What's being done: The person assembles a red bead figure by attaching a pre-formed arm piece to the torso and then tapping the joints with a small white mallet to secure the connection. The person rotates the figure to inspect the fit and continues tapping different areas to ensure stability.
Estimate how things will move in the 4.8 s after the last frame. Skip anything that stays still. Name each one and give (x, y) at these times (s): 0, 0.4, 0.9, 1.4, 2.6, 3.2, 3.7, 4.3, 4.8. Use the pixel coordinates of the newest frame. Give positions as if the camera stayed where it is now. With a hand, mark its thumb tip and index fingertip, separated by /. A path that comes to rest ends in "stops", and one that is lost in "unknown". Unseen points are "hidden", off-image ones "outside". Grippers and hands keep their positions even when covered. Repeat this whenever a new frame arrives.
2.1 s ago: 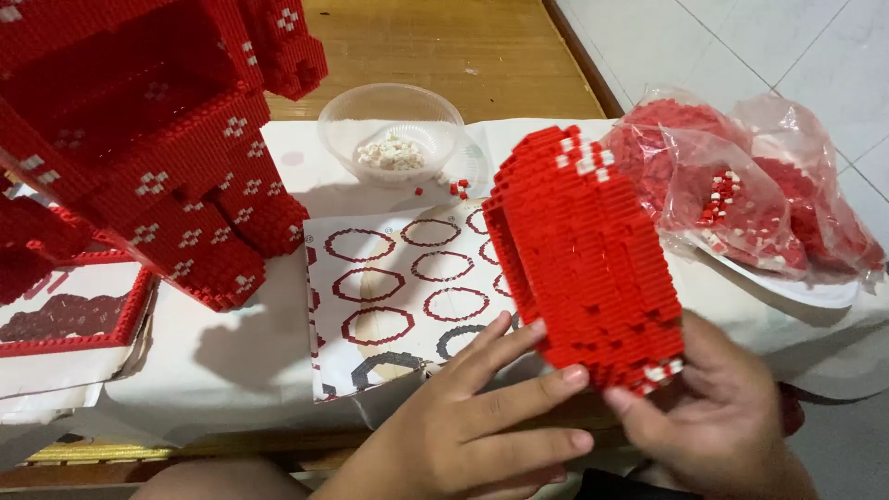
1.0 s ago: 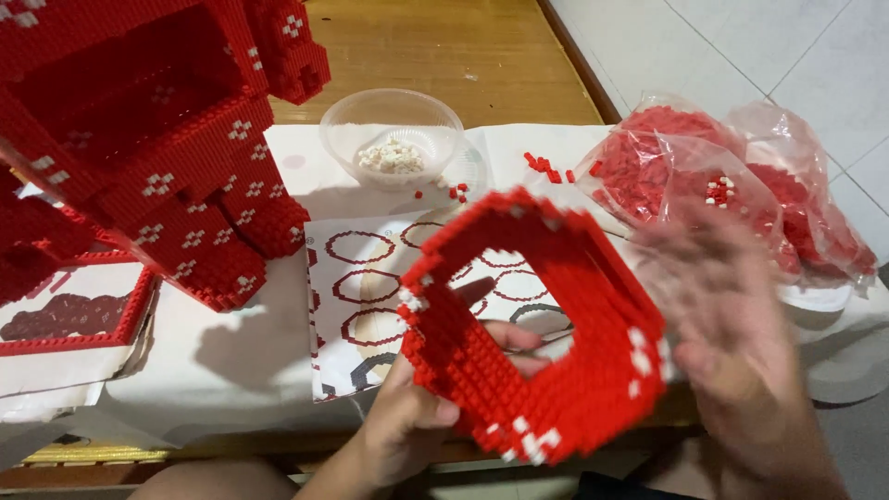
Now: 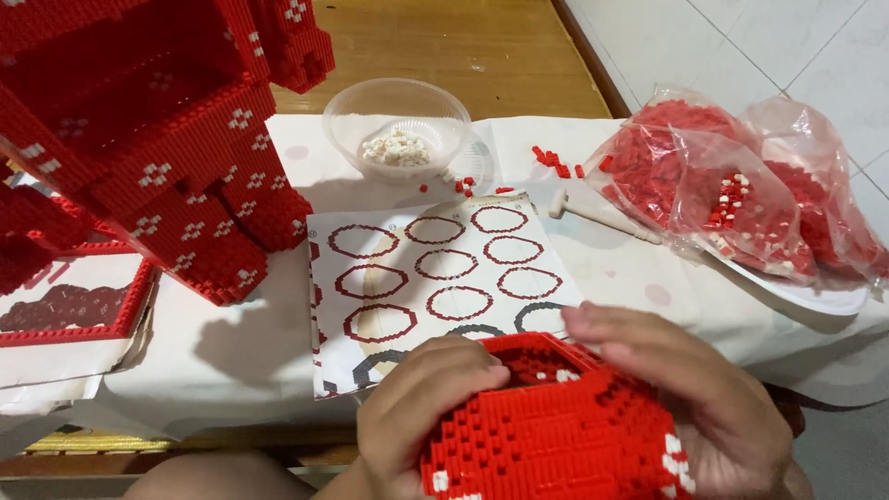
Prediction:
red oval bead ring with white accents: (553, 421) (565, 431) (555, 434) (558, 431) (602, 412) (613, 347) (565, 365) (567, 355) (578, 359)
left hand: (502, 457)/(503, 378) (524, 460)/(532, 379) (506, 456)/(514, 398) (521, 453)/(525, 389) (487, 369)/(524, 356) (541, 432)/(497, 314) (545, 433)/(515, 340) (537, 429)/(488, 332) (543, 443)/(499, 345)
right hand: (609, 431)/(607, 350) (610, 459)/(572, 424) (613, 439)/(564, 402) (608, 477)/(563, 454) (741, 350)/(761, 278) (609, 418)/(695, 341) (602, 437)/(624, 355) (640, 426)/(637, 344) (588, 447)/(618, 376)

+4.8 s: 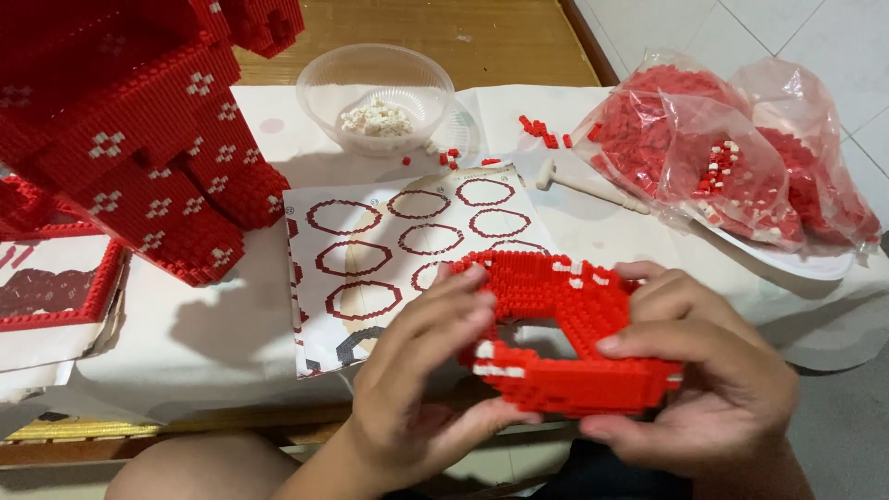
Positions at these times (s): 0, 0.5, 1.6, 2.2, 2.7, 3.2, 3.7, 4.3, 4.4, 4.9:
red oval bead ring with white accents: (567, 335) (631, 351) (616, 334) (597, 345) (614, 361) (546, 328) (574, 351) (599, 310) (601, 275) (563, 249)
left hand: (531, 419)/(485, 321) (524, 443)/(504, 363) (505, 375)/(498, 307) (513, 386)/(523, 318) (539, 406)/(469, 292) (488, 364)/(455, 309) (477, 401)/(471, 292) (488, 464)/(451, 288) (418, 399)/(321, 274) (222, 262)/(121, 220)
right hand: (577, 422)/(608, 351) (770, 389)/(673, 251) (641, 407)/(695, 249) (627, 444)/(638, 370) (756, 419)/(756, 356) (584, 439)/(660, 277) (604, 419)/(653, 334) (624, 347)/(690, 299) (643, 307)/(693, 277) (591, 292)/(633, 232)

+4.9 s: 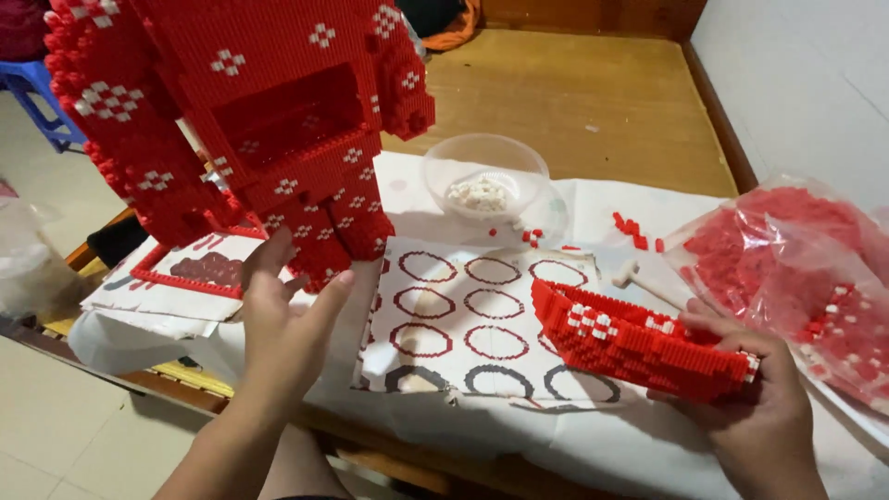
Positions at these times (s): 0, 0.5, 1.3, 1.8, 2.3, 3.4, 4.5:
red oval bead ring with white accents: (642, 343) (640, 343) (637, 325) (653, 318) (682, 313) (651, 320) (651, 320)
large red bead figure with white flowers: (271, 111) (263, 109) (217, 32) (473, 125) (478, 121) (432, 109) (436, 120)
left hand: (342, 281)/(290, 237) (311, 233)/(258, 201) (284, 160)/(240, 99) (462, 248)/(450, 209) (468, 251)/(462, 214) (330, 197)/(334, 124) (357, 172)/(363, 124)
right hand: (659, 394)/(715, 343) (663, 398)/(714, 345) (672, 383)/(719, 337) (721, 380)/(725, 334) (746, 412)/(733, 365) (637, 39)/outside (359, 47)/(354, 10)

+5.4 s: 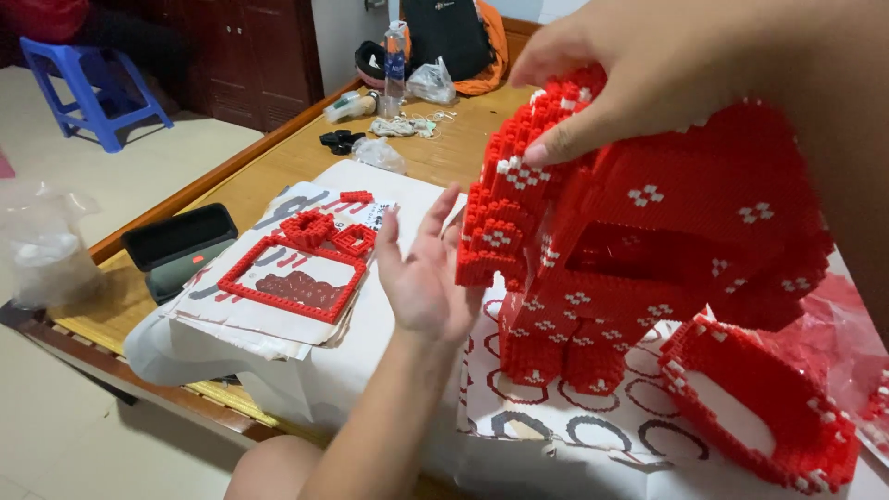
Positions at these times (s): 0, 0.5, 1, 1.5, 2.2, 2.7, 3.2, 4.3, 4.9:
large red bead figure with white flowers: (642, 225) (639, 229) (639, 229) (631, 218) (616, 235) (621, 247) (645, 253) (652, 246) (657, 247)
left hand: (397, 209)/(466, 180) (394, 216)/(450, 194) (403, 211)/(457, 188) (522, 337)/(501, 279) (503, 419)/(469, 355) outside (864, 265)/(868, 204) (878, 252)/(844, 183) (869, 255)/(843, 188)
right hand: (548, 155)/(535, 80) (539, 146)/(514, 105) (538, 150)/(521, 95) unknown

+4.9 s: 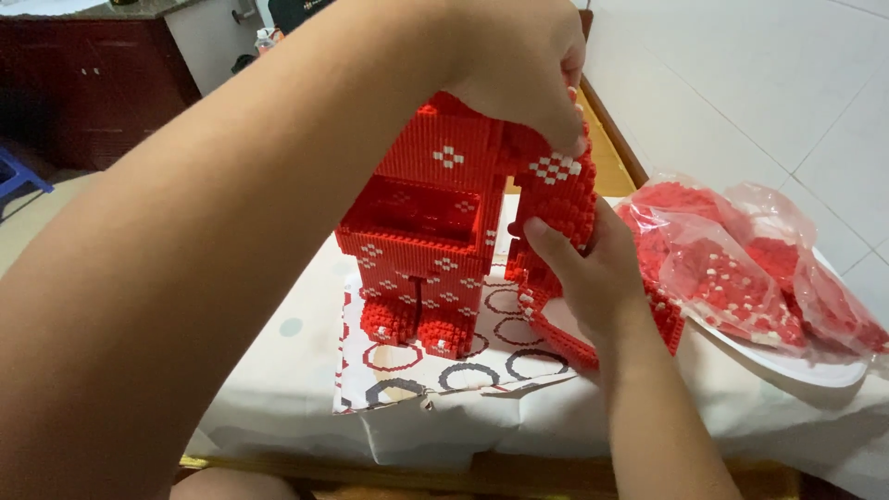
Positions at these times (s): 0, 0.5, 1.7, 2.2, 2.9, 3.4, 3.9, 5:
red oval bead ring with white accents: (618, 322) (618, 322) (618, 322) (618, 322) (618, 322) (618, 322) (618, 322) (600, 316)
large red bead figure with white flowers: (438, 187) (411, 180) (404, 174) (386, 178) (386, 175) (387, 171) (394, 168) (424, 175)
left hand: (572, 150)/(555, 99) outside/(244, 20) (304, 206)/(296, 165) (289, 209)/(292, 159) (329, 165)/(298, 76) (357, 169)/(340, 100) (345, 168)/(337, 92) (410, 310)/(385, 255)
right hand: (538, 229)/(539, 206) (559, 178)/(563, 88) unknown

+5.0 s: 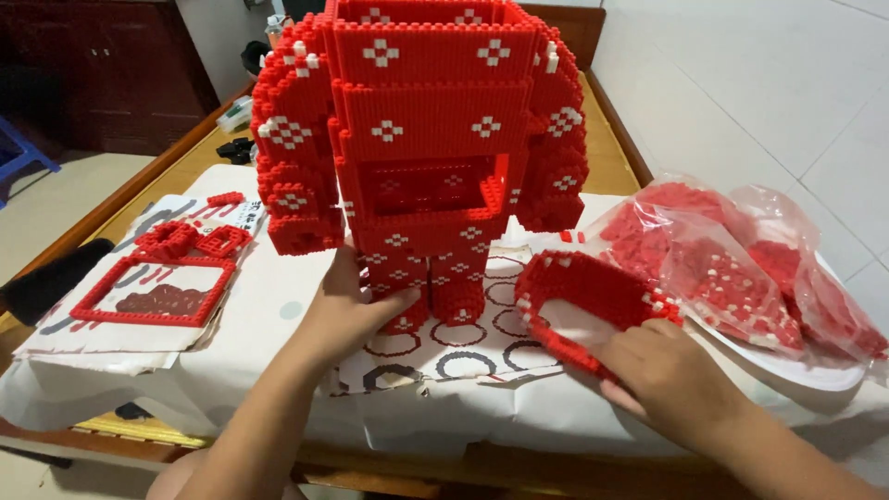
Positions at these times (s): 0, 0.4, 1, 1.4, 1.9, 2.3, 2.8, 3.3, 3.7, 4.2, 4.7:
red oval bead ring with white accents: (594, 308) (567, 349) (560, 288) stops
small white mallet: hidden hidden hidden hidden hidden hidden (650, 294) (745, 98) outside outside outside
left hand: (408, 298)/(384, 243) (403, 295)/(392, 272) (386, 295)/(383, 251) (385, 291)/(384, 247) (387, 293)/(386, 254) (388, 292)/(387, 260) (389, 293)/(390, 263) stops
right hand: (604, 383)/(593, 353) (603, 415)/(594, 399) (537, 352)/(548, 310) (649, 334)/(646, 317) (636, 328)/(632, 311) (633, 320)/(656, 311) (693, 318)/(703, 329) (822, 126)/(791, 145) (692, 8)/(667, 34) outside/(660, 51) outside/(572, 36)

